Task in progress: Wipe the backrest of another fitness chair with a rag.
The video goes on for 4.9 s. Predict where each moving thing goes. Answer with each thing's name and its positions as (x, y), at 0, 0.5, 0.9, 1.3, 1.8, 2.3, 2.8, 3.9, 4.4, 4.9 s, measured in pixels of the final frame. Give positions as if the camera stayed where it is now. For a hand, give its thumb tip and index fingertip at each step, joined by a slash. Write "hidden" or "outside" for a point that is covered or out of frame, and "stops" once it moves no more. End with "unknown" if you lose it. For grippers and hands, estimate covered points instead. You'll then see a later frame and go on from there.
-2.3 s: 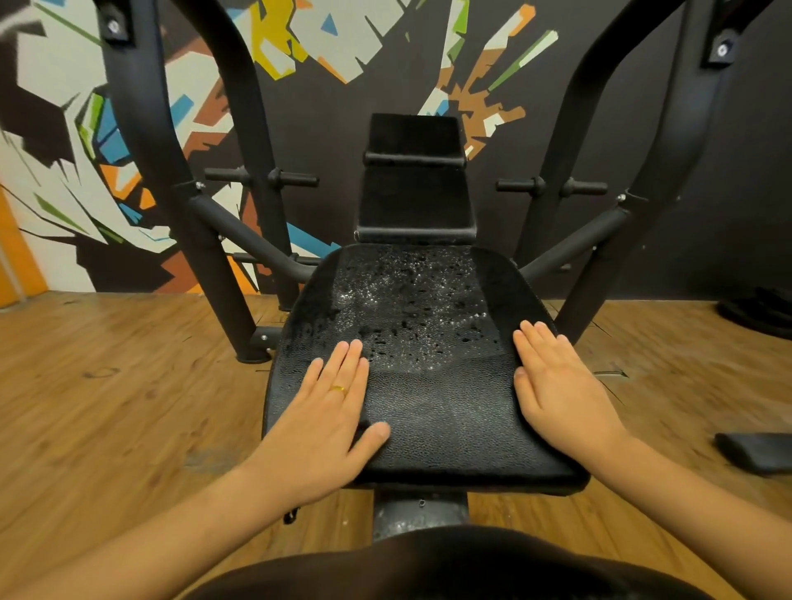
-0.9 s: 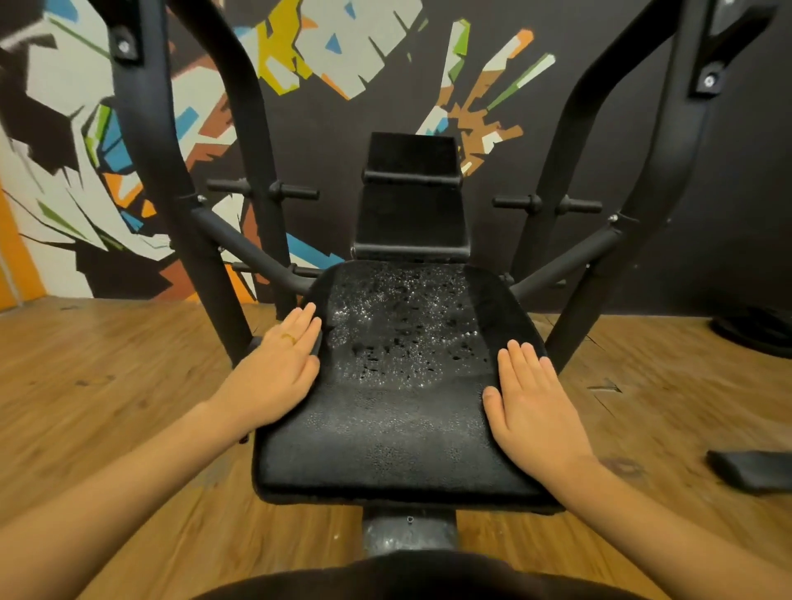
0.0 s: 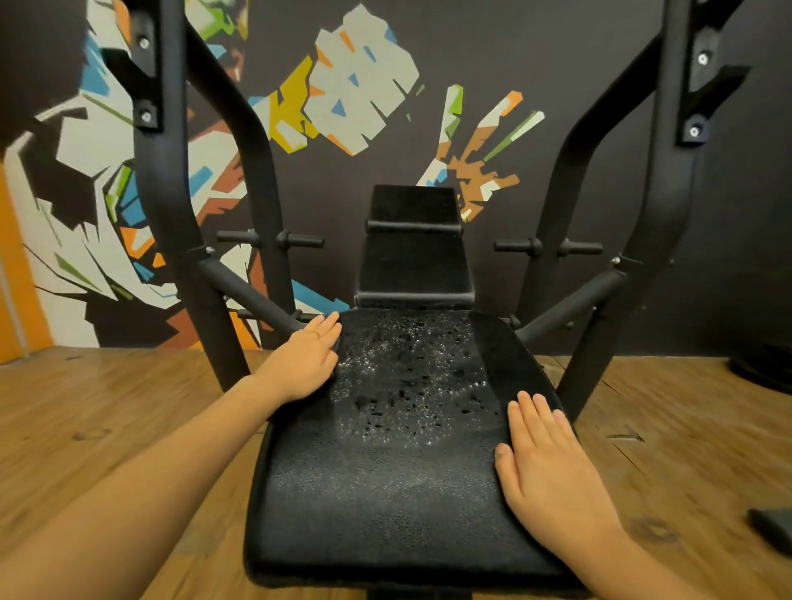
left hand: (332, 348)/(337, 318) (335, 324)/(346, 299) (338, 322)/(345, 298) (342, 323)/(344, 298) (345, 326)/(340, 304) (349, 323)/(347, 302) (343, 351)/(342, 326) (345, 386)/(341, 356) (348, 468)/(349, 419) (410, 481)/(410, 433)

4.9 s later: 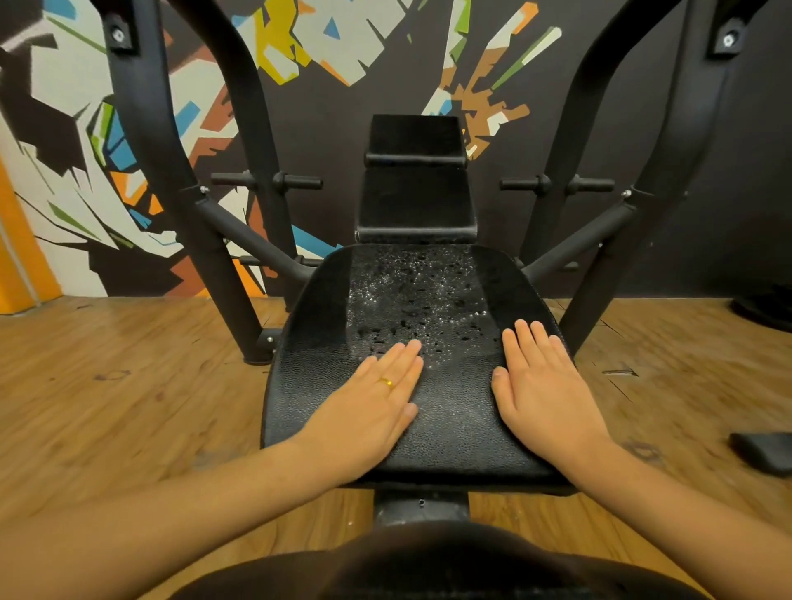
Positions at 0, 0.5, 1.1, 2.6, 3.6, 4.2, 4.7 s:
dark grey and purple rag: hidden hidden hidden (492, 415) (516, 361) (517, 369) (521, 383)
left hand: (410, 403)/(410, 362) (447, 404)/(442, 360) (450, 403)/(447, 361) (334, 373)/(314, 342) (340, 359)/(321, 326) stops
right hand: (498, 367)/(512, 335) (499, 371)/(514, 337) (500, 370)/(514, 337) (470, 412)/(478, 358) (486, 335)/(488, 305) (491, 332)/(487, 296) (494, 343)/(489, 309)

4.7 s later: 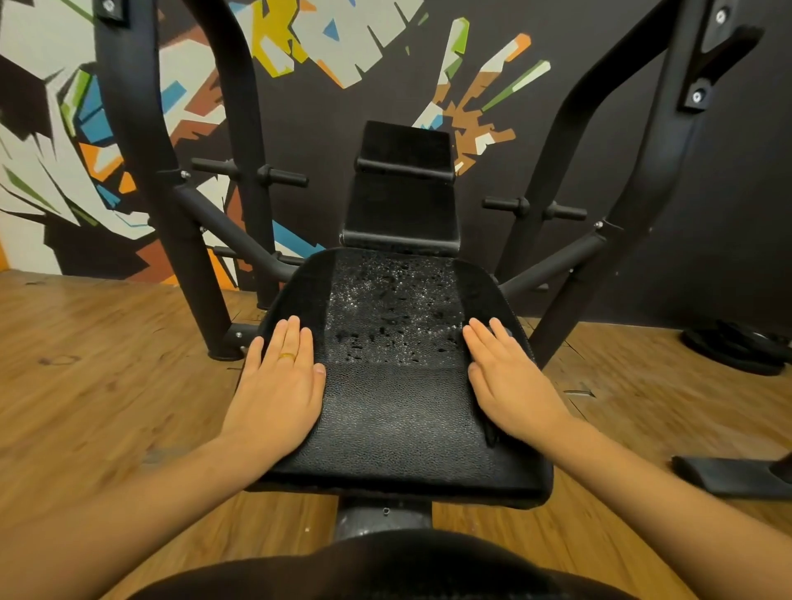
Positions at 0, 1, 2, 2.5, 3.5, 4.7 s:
dark grey and purple rag: (493, 396) (482, 355) (468, 321) (472, 309) (514, 432) (478, 422)
left hand: (317, 362)/(302, 330) (317, 363)/(300, 336) (332, 370)/(307, 328) stops
right hand: (470, 355)/(468, 322) (463, 326)/(463, 298) (454, 296)/(454, 278) (453, 294)/(452, 277) (487, 400)/(474, 358) (444, 398)/(441, 359)

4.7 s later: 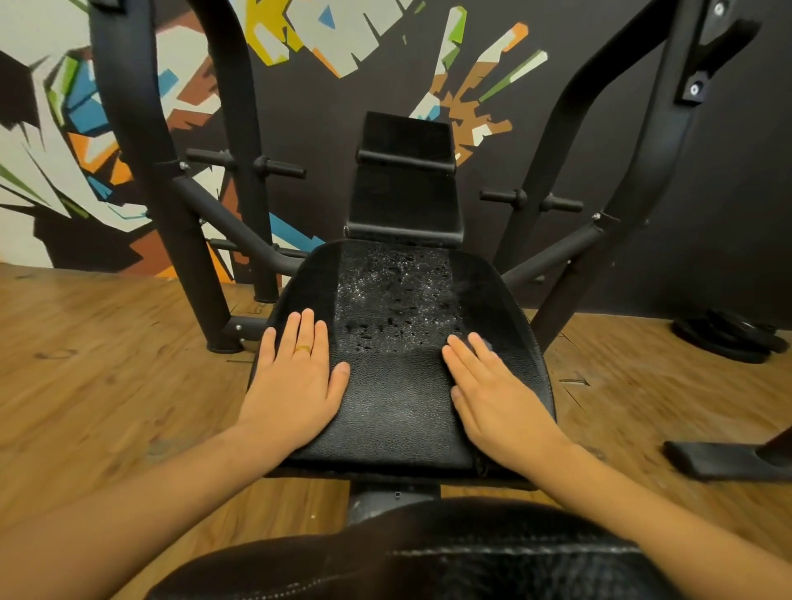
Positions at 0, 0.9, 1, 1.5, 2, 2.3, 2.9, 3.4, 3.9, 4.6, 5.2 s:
dark grey and purple rag: (485, 408) (443, 392) (442, 390) (356, 386) (321, 388) (331, 379) hidden hidden hidden hidden (302, 330)
left hand: (342, 361)/(316, 323) (452, 411)/(444, 350) (463, 415)/(453, 354) (350, 415)/(371, 355) (359, 395)/(354, 346) (352, 385)/(351, 327) (344, 348)/(336, 315) (329, 377)/(318, 358) (332, 361)/(326, 324) (336, 316)/(334, 279) (331, 330)/(333, 293)
right hand: (452, 386)/(447, 349) (487, 361)/(493, 336) (487, 363)/(494, 339) (486, 359)/(491, 329) stops

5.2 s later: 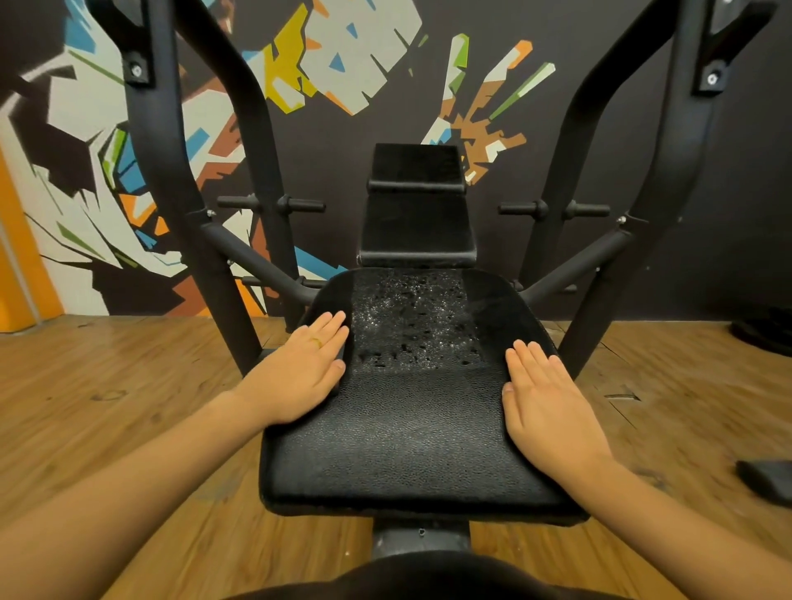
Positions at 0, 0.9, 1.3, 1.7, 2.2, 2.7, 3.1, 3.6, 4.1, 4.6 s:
dark grey and purple rag: (316, 361) hidden hidden hidden (317, 389) hidden hidden hidden hidden hidden
left hand: (342, 359)/(345, 322) (353, 311)/(355, 284) (358, 282)/(355, 261) (355, 332)/(348, 306) (363, 408)/(364, 357) (335, 398)/(339, 356) (355, 403)/(359, 364) (406, 404)/(408, 363) (416, 397)/(417, 353) (371, 401)/(378, 357)

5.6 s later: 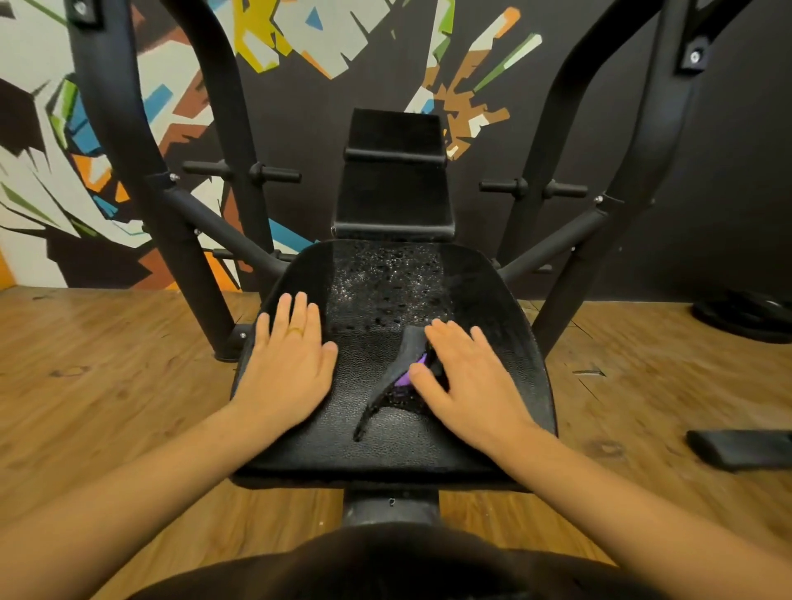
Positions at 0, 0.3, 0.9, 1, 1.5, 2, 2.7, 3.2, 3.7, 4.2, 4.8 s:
dark grey and purple rag: (415, 369) (415, 369) (457, 365) (468, 344) (466, 326) (475, 358) (454, 283) (448, 262) (464, 362) (434, 366) (412, 369)
right hand: (415, 365)/(426, 325) (403, 371)/(417, 337) (448, 352)/(453, 317) (457, 332)/(459, 299) (453, 310)/(455, 286) (461, 339)/(457, 300) (444, 273)/(446, 263) (439, 255)/(443, 256) (447, 344)/(445, 310) (417, 353)/(412, 316) (401, 356)/(392, 313)

